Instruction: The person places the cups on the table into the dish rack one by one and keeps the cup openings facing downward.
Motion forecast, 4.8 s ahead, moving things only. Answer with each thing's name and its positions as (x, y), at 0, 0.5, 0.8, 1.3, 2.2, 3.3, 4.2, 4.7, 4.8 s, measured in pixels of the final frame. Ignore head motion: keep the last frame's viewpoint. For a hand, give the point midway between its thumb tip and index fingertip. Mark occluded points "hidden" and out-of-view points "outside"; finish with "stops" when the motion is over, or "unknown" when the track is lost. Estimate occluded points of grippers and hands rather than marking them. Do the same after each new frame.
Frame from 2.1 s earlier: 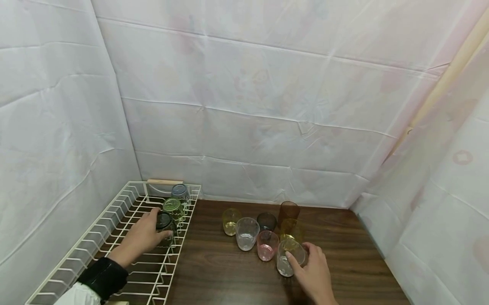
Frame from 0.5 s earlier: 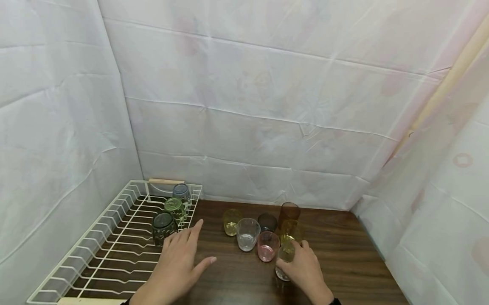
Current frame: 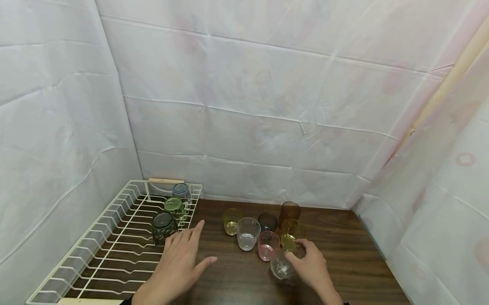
large clear glass: (285, 263) (284, 253) (281, 242) (284, 228) (282, 231) (267, 239) (251, 236) (212, 231) (201, 231)
left hand: (207, 242) (204, 243) (203, 245) (204, 248) (225, 243) (267, 233) (249, 227) (208, 222) (196, 221)
right hand: (289, 250) (290, 240) (290, 232) (291, 223) (289, 224) (273, 234) (267, 230) (277, 228) (279, 229)

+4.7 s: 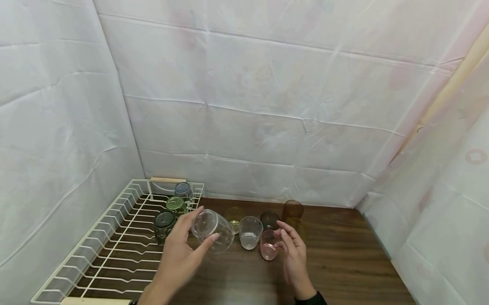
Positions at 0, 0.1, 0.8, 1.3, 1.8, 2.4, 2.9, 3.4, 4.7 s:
large clear glass: (212, 231) (202, 231) (155, 245) (153, 249) (158, 254) stops
left hand: (209, 222) (197, 221) (151, 235) (148, 237) (153, 244) stops
right hand: (279, 227) (281, 228) (290, 232) (294, 230) (294, 230) (293, 230) (292, 230) (291, 231) (270, 240)

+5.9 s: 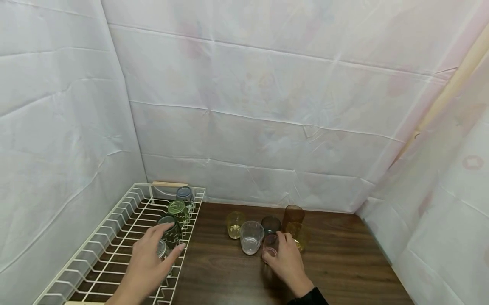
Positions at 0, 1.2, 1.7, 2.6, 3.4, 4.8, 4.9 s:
pink glass: (270, 249) (267, 238) (274, 233) (274, 234) (266, 240) (213, 244) (202, 246)
left hand: (176, 236) (204, 234) (205, 235) (235, 238) (265, 238) (214, 241) (200, 243)
right hand: (270, 245) (275, 236) (281, 231) (280, 230) (269, 237) (261, 236) (263, 235)

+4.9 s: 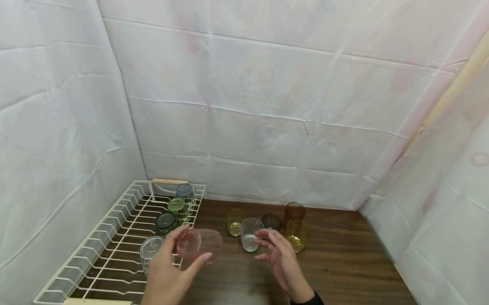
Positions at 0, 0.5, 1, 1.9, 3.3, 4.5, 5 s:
pink glass: (199, 245) (146, 268) (142, 274) (141, 279) (144, 285) (142, 286) (139, 288)
left hand: (198, 242) (143, 260) (138, 266) (138, 273) (142, 286) (146, 265) (185, 262)
right hand: (262, 234) (270, 231) (279, 229) (281, 229) (283, 229) (250, 223) (241, 228)

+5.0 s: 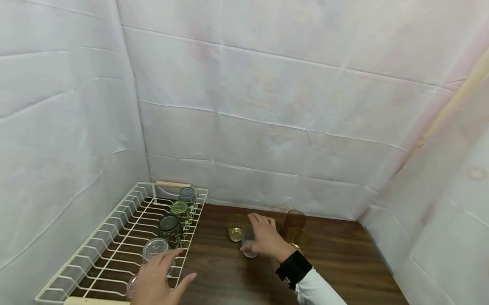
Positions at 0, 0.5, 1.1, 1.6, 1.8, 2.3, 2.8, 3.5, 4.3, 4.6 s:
clear textured glass: (250, 243) (250, 241) (249, 239) (250, 224) (252, 221) (258, 222) (258, 222) (253, 226) (245, 228) (225, 216)
left hand: (187, 264) (216, 265) (217, 260) (215, 246) (214, 242) (220, 241) (225, 236) (245, 218) (241, 220) (220, 210)
right hand: (242, 233) (245, 239) (244, 234) (255, 217) (260, 215) (267, 216) (268, 218) (261, 224) (253, 225) (252, 235)

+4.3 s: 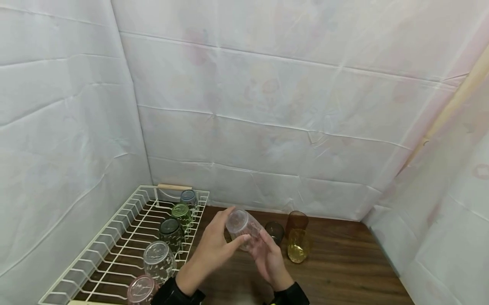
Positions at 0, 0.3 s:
clear textured glass: (244, 230) (224, 218)
left hand: (241, 222) (220, 212)

